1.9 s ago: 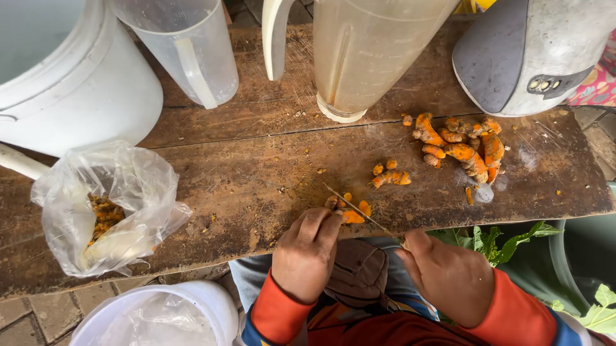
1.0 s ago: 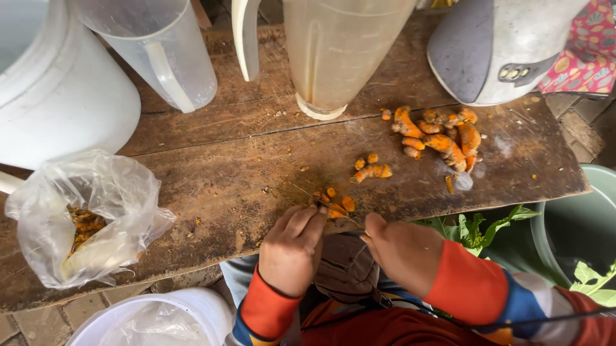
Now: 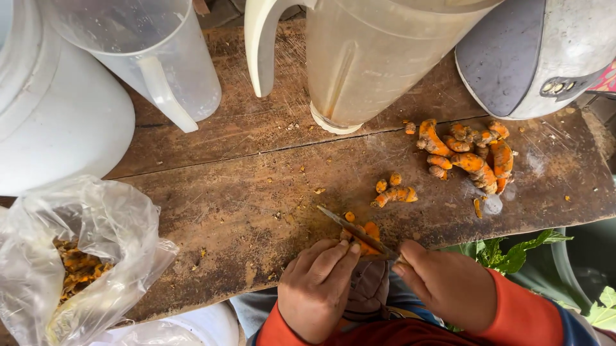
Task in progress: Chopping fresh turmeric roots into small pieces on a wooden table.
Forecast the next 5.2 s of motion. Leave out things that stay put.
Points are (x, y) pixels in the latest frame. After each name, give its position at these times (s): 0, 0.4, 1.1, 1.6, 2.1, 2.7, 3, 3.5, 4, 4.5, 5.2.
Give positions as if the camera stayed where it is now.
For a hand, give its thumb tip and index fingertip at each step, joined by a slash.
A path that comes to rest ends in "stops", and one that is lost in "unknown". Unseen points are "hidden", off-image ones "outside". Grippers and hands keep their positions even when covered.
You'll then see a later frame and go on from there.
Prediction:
small kitchen knife: (373, 244) (374, 248) (386, 260) (370, 247) (392, 250) (370, 251) (365, 244) (377, 243) (366, 247) (356, 241) (369, 251)
turmeric root cut into broad slices: (360, 240) (368, 243) (363, 239) (369, 238) (377, 248) (362, 236) (369, 240) (372, 242) (359, 230) stops
left hand: (348, 266)/(355, 246) (348, 266)/(358, 248) (344, 269)/(350, 249) (349, 266)/(361, 246) (350, 273)/(364, 257) (338, 268)/(346, 244) (340, 267)/(351, 245) (349, 265)/(351, 258) (337, 261)/(341, 247) (341, 261)/(346, 249) (336, 260)/(339, 254)
right hand: (397, 272)/(408, 263) (397, 279)/(414, 270) (409, 284)/(422, 272) (394, 276)/(408, 265) (412, 279)/(432, 270) (397, 274)/(410, 264) (390, 274)/(402, 262) (397, 271)/(417, 265) (387, 271)/(403, 258) (391, 262)/(397, 253) (394, 275)/(409, 261)

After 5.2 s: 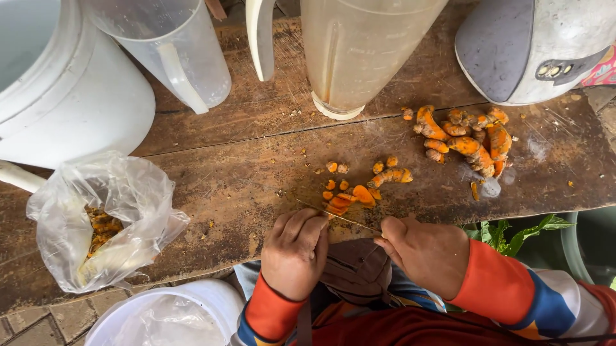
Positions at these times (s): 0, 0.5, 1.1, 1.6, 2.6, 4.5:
small kitchen knife: (356, 223) (335, 209) (360, 225) (356, 217) (352, 221) (469, 193)
clear plastic bag of turmeric peels: (104, 223) (104, 223) (104, 223) (104, 223) (104, 223) (207, 226)
turmeric root cut into broad slices: (345, 202) (337, 196) (342, 205) (347, 201) (333, 198) (320, 204)
left hand: (321, 226)/(323, 219) (319, 226)/(322, 212) (316, 228)/(318, 220) (320, 226)/(322, 216) (320, 225)/(318, 222) (118, 259)/(154, 230)
right hand: (378, 245)/(394, 232) (355, 230)/(372, 221) (379, 247)/(398, 239) (385, 235)/(389, 224) (377, 246)/(396, 236) unknown

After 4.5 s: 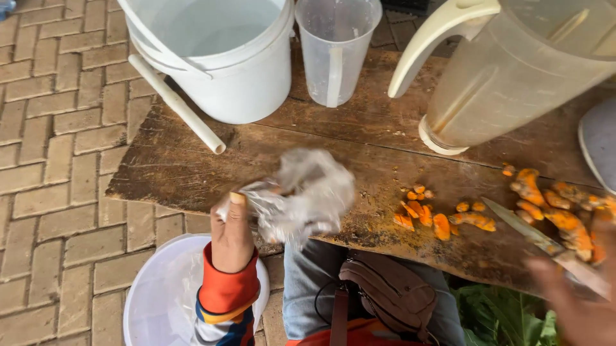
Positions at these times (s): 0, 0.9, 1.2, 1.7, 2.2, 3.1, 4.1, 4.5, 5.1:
clear plastic bag of turmeric peels: (300, 197) (372, 199) (363, 213) (341, 202) (336, 185) (332, 181) (355, 192) stops
turmeric root cut into broad slices: (420, 214) (420, 214) (420, 214) (420, 214) (420, 214) (420, 214) (458, 208) outside hidden
left hand: (241, 193)/(265, 183) (354, 200)/(336, 164) (330, 211)/(301, 157) (352, 238)/(327, 175) (351, 253)/(317, 171) (358, 232)/(359, 200) (377, 236)/(372, 173) (380, 247)/(376, 182) (370, 249)/(376, 181)

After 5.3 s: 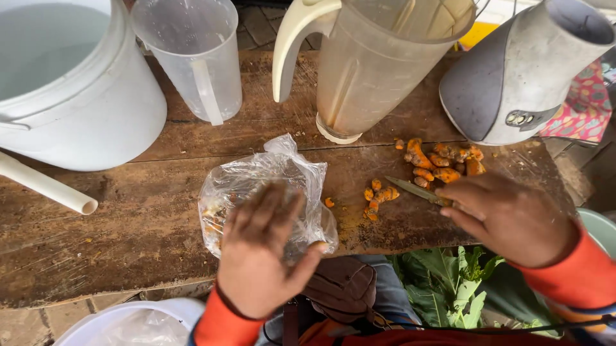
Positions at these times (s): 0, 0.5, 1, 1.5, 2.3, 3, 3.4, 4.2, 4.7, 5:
small kitchen knife: (443, 201) (443, 201) (447, 210) (441, 201) (342, 238) (326, 231) (330, 241) (321, 228) (334, 241) (331, 241)
short slim turmeric root: (385, 196) (383, 192) (383, 199) (268, 232) (298, 229) (299, 229) (297, 227) (308, 229) (305, 226) (303, 219)
left hand: (323, 248)/(302, 194) (375, 214)/(370, 204) (369, 214)/(371, 208) (258, 247)/(253, 237) (292, 243)/(289, 228) (289, 243)/(287, 229) (286, 245)/(285, 241) (297, 242)/(296, 233) (293, 243)/(289, 238) (292, 240)/(289, 235)
right hand: (442, 212)/(444, 192) (455, 216)/(461, 197) (452, 224)/(456, 204) (459, 223)/(456, 208) (365, 258)/(375, 243) (345, 254)/(354, 242) (352, 261)/(361, 248) (341, 244)/(352, 237) (355, 260)/(366, 249) (356, 256)/(363, 247)

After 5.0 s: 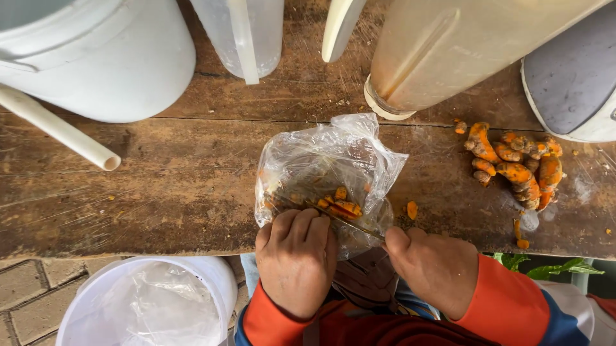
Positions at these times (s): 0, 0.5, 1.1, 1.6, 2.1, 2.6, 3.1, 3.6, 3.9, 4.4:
small kitchen knife: (366, 232) (361, 224) (375, 230) (376, 244) (363, 224) (363, 233) (373, 247) (400, 247) (369, 221) (319, 212)
short slim turmeric root: (343, 209) (348, 217) (352, 218) (346, 216) (347, 215) (347, 214) (346, 213) (345, 215) (341, 222) (319, 226)
left hand: (327, 231)/(325, 225) (329, 229)/(329, 226) (330, 237)/(332, 233) (324, 238)/(326, 231) (323, 240)/(324, 233) (323, 244)/(323, 236) (319, 241)/(319, 234) (317, 237)/(314, 233) (317, 245)/(299, 225) (320, 251)/(281, 204)
right hand: (391, 252)/(401, 243) (379, 246)/(390, 236) (397, 260)/(410, 251) (396, 262)/(410, 253) (385, 255)/(397, 243) (391, 263)/(403, 252) (393, 273)/(410, 265) (414, 282)/(431, 267) (379, 243)/(381, 219) (329, 235)/(322, 201)

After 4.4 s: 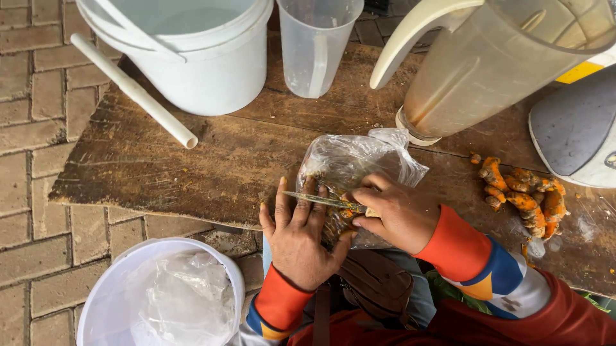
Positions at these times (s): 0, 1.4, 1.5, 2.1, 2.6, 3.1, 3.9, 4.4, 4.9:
small kitchen knife: (348, 205) outside outside (559, 211) (535, 218) (452, 208) outside (545, 216) outside
short slim turmeric root: (348, 213) (539, 23) hidden hidden hidden hidden hidden hidden hidden
small turmeric slice: (432, 219) (432, 219) (432, 219) (432, 219) (432, 219) (447, 215) hidden hidden hidden
knobby turmeric root: (550, 185) (550, 185) (550, 185) (550, 185) (550, 185) (550, 185) (550, 185) (550, 185) (593, 229)
left hand: (347, 234)/(321, 190) (346, 239)/(317, 191) (348, 238)/(319, 190) (385, 238)/(376, 211) (386, 237)/(379, 209) (378, 248)/(370, 220) (375, 249)/(371, 215) (411, 249)/(407, 216) (403, 249)/(399, 217)
right hand: (355, 225)/(351, 196) (585, 13)/outside (590, 37)/outside (544, 226)/(572, 218) (514, 232)/(542, 229) (443, 220)/(455, 212) (615, 99)/outside (527, 230)/(557, 225) (587, 246)/(598, 253)

